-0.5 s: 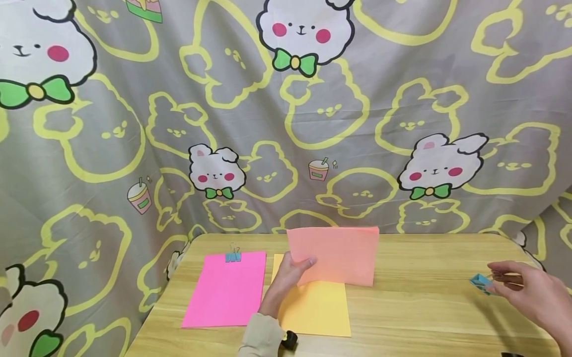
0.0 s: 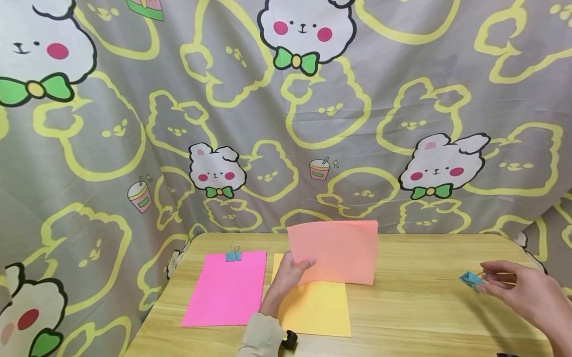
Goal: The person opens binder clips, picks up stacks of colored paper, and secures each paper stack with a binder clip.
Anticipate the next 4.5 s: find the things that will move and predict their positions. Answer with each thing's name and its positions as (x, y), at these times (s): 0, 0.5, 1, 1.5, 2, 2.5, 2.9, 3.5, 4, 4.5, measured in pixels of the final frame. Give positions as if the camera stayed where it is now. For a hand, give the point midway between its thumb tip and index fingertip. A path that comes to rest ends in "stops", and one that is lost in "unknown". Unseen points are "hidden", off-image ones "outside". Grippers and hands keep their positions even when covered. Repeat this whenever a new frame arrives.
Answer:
salmon pink paper stack: (334, 252) (334, 252) (341, 260) (345, 263) (348, 267) (350, 269) (353, 272) (354, 269) (374, 282) hidden
blue binder clip: (472, 281) (465, 275) (441, 266) (420, 265) (407, 267) (401, 269) (396, 271) (396, 268) (409, 265) hidden
left hand: (315, 262) (315, 259) (321, 266) (326, 267) (328, 266) (330, 268) (333, 270) stops
right hand: (484, 277) (476, 272) (453, 268) (434, 266) (422, 269) (417, 270) (410, 270) (411, 266) (422, 258) unknown

